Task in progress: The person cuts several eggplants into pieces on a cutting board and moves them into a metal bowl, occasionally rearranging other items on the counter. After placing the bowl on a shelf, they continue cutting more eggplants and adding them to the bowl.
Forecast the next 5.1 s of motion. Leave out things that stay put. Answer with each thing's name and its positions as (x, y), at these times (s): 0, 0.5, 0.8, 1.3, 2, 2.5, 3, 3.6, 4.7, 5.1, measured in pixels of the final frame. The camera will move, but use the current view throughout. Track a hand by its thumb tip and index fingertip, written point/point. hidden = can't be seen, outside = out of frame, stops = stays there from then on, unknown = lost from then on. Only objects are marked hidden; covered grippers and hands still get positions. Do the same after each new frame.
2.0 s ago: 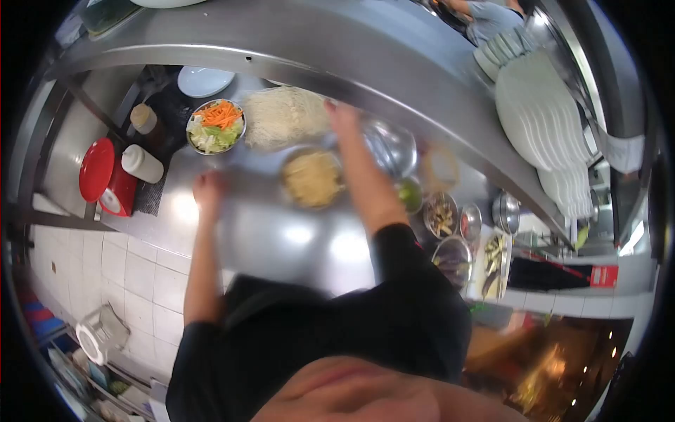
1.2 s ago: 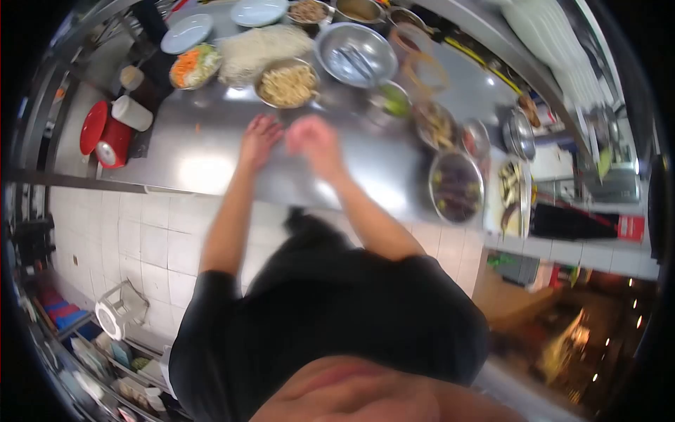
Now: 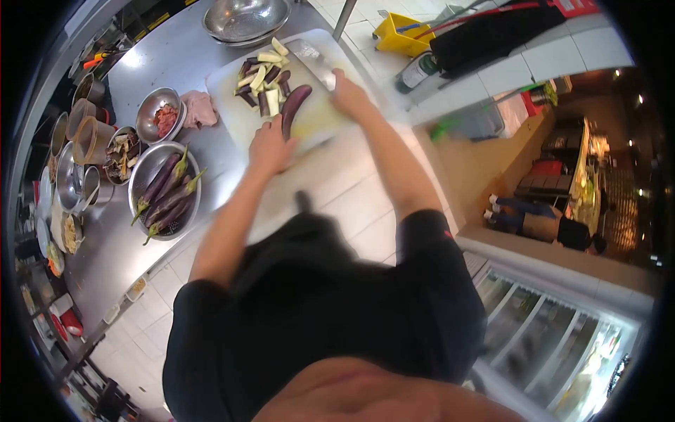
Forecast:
steel cleaver: (313, 61) (379, 91) (378, 86) (379, 88) (340, 111) (330, 128) (394, 97) (393, 91) (360, 96) (353, 109)
curved purple eggplant: (292, 108) (328, 105) (331, 106) (332, 105) (334, 111) (323, 112) (334, 114) (335, 103) (333, 104) (323, 110)
left hand: (285, 142)/(278, 126) (309, 116)/(307, 105) (315, 116)/(310, 108) (317, 116)/(315, 105) (314, 117)/(312, 114) (292, 138)/(290, 135) (335, 119)/(334, 104) (338, 109)/(336, 95) (334, 107)/(330, 99) (301, 123)/(300, 115)
right hand: (333, 96)/(341, 75) (379, 116)/(376, 120) (377, 111)/(375, 116) (377, 115)/(374, 120) (347, 135)/(348, 141) (345, 145)/(345, 149) (403, 122)/(403, 127) (393, 116)/(393, 121) (361, 123)/(363, 129) (354, 130)/(356, 135)

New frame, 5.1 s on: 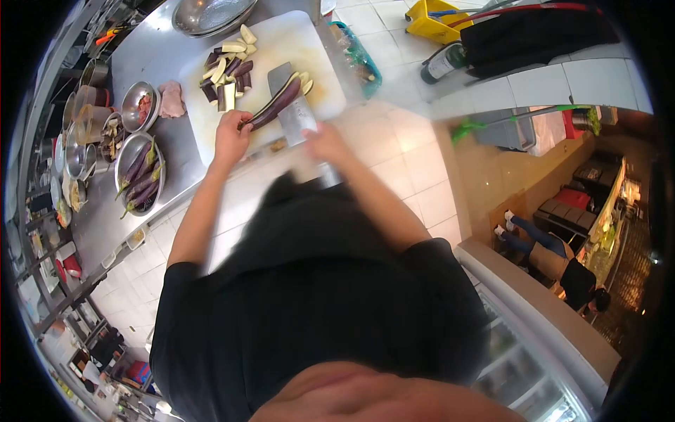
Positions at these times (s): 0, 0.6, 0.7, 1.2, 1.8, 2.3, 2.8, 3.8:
steel cleaver: (293, 111) (272, 142) (279, 151) (339, 82) (297, 75) (280, 97) (271, 97) (349, 58)
curved purple eggplant: (274, 107) (275, 108) (276, 104) (282, 85) (282, 82) (272, 96) (259, 110) hidden
left hand: (251, 121)/(250, 112) (250, 124)/(249, 118) (249, 122)/(249, 116) (278, 101)/(271, 80) (279, 97)/(275, 80) (264, 113)/(261, 99) (251, 130)/(248, 114) (266, 121)/(262, 117)
right hand: (303, 132)/(306, 137) (288, 163)/(292, 167) (301, 165)/(305, 170) (362, 120)/(364, 119) (347, 98)/(346, 93) (331, 124)/(329, 119) (312, 139)/(311, 133) (371, 104)/(380, 100)

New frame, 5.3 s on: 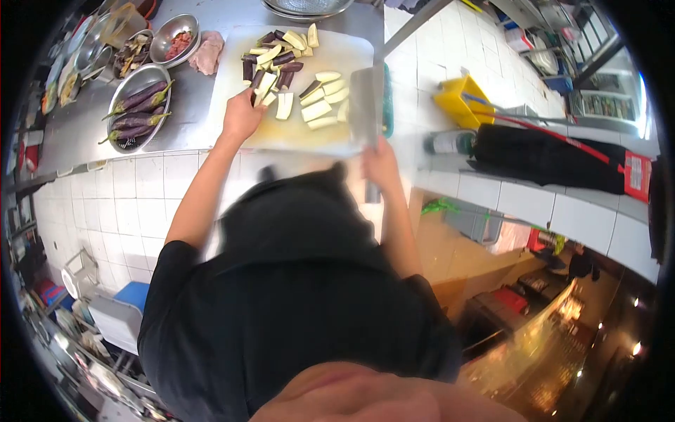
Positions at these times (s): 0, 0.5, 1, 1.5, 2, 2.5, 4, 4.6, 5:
steel cleaver: (366, 108) (375, 109) (380, 124) (334, 109) (328, 115) (300, 89) (274, 104) (275, 113) (261, 107)
long purple eggplant: hidden hidden hidden hidden hidden hidden (128, 102) (195, 73) (206, 84)
left hand: (263, 107)/(255, 99) (287, 106)/(274, 90) (285, 103)/(282, 100) (284, 93)/(281, 93) (252, 109)/(254, 89) (148, 109)/(150, 87) (179, 86)/(172, 73) (194, 85)/(185, 76) (141, 108)/(123, 108)
right hand: (365, 146)/(367, 144) (377, 148)/(379, 147) (413, 156)/(406, 148) (380, 95)/(371, 91) (376, 104)/(367, 99) (343, 87)/(338, 80) (310, 130)/(309, 122) (320, 138)/(308, 120) (298, 109)/(298, 91)

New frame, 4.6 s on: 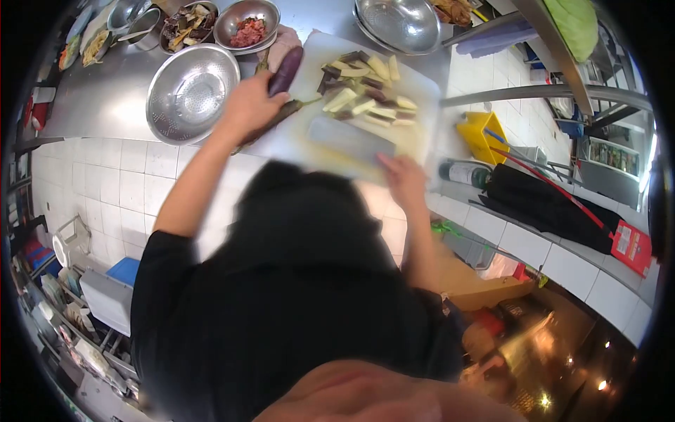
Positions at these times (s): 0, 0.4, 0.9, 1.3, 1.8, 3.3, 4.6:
steel colander bowl: (193, 93) (193, 93) (182, 99) (163, 102) (118, 143) (130, 82) (130, 82)
long purple eggplant: (281, 78) (296, 83) stops
pink cloth: (284, 44) (284, 44) (291, 49) (319, 14) (99, 151) (169, 112) (169, 112)
small steel bowl of red meat: (247, 24) (247, 24) (247, 24) (247, 24) (247, 24) outside hidden
white square dish: hidden hidden hidden hidden hidden (255, 28) outside
left hand: (278, 92)/(264, 76) (208, 100)/(182, 93) (159, 137)/(163, 132) (144, 148)/(142, 132) (116, 194)/(98, 175) (241, 39)/(239, 43) (188, 56)/(189, 59)
right hand: (386, 174)/(381, 156) (378, 145)/(381, 128) (292, 51)/(302, 34) (323, 9)/outside (109, 162)/(93, 166) (299, 5)/(300, 11) outside

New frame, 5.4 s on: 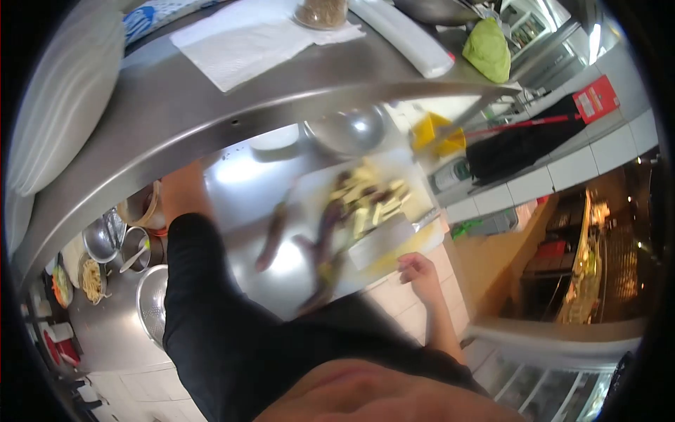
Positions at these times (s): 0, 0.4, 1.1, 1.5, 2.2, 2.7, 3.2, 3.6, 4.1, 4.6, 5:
steel cleaver: (382, 242) (382, 242) (382, 242) (386, 242) (434, 208) (427, 214) (203, 282) (361, 216) (430, 187) (410, 184) (397, 209)
steel colander bowl: (155, 304) (155, 304) (155, 304) (155, 304) (155, 304) (155, 304) (155, 304) (190, 290) (335, 115) (347, 121) (347, 121)
slender dull purple eggplant: (325, 287) (325, 287) (325, 287) (325, 272) (294, 276) stops
pile of eggplant pieces: (369, 197) (369, 197) (369, 197) (369, 197) (351, 195) (358, 200) (363, 194) (363, 194) (363, 194) (371, 197) (377, 199)
left hand: (193, 80)/(198, 77) (182, 87)/(186, 86) (273, 310)/(265, 303) (330, 278)/(327, 260) (410, 203)/(404, 177) (422, 188)/(415, 166) (173, 292)/(159, 288) (223, 290)/(216, 286) (347, 164)/(349, 152) (374, 192)/(357, 175) (389, 195)/(374, 177)
right hand: (401, 265)/(398, 262) (399, 256)/(397, 256) (432, 226)/(431, 220) (424, 236)/(425, 224) (451, 232)/(444, 232) (438, 235)/(429, 232) (251, 288)/(246, 289) (405, 234)/(393, 235) (446, 216)/(440, 211) (433, 208)/(427, 202) (422, 228)/(415, 227)

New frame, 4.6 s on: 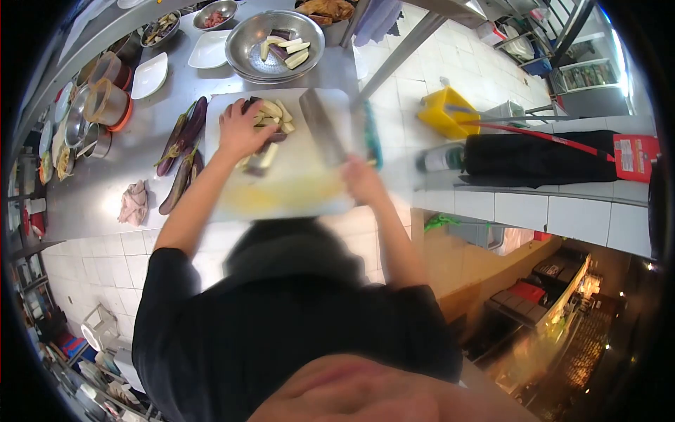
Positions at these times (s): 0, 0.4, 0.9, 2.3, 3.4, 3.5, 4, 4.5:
steel cleaver: (323, 129) (293, 152) (299, 76) (296, 79) (306, 175) (290, 185) (294, 86) (294, 157)
pile of eggplant pieces: (264, 129) (259, 131) (272, 40) (253, 49) (221, 56) stops
left hand: (270, 125)/(259, 103) (291, 133)/(279, 108) (290, 45)/(284, 28) (282, 49)/(272, 29) (279, 168)/(272, 131) (285, 162)/(275, 131) (288, 46)/(277, 28) (236, 163)/(237, 142)
right hand: (343, 166)/(341, 157) (310, 183)/(307, 179) (315, 111)/(314, 111) (306, 130)/(303, 126) (322, 221)/(317, 215) (301, 220)/(297, 215) (310, 140)/(305, 139) (327, 192)/(322, 182)

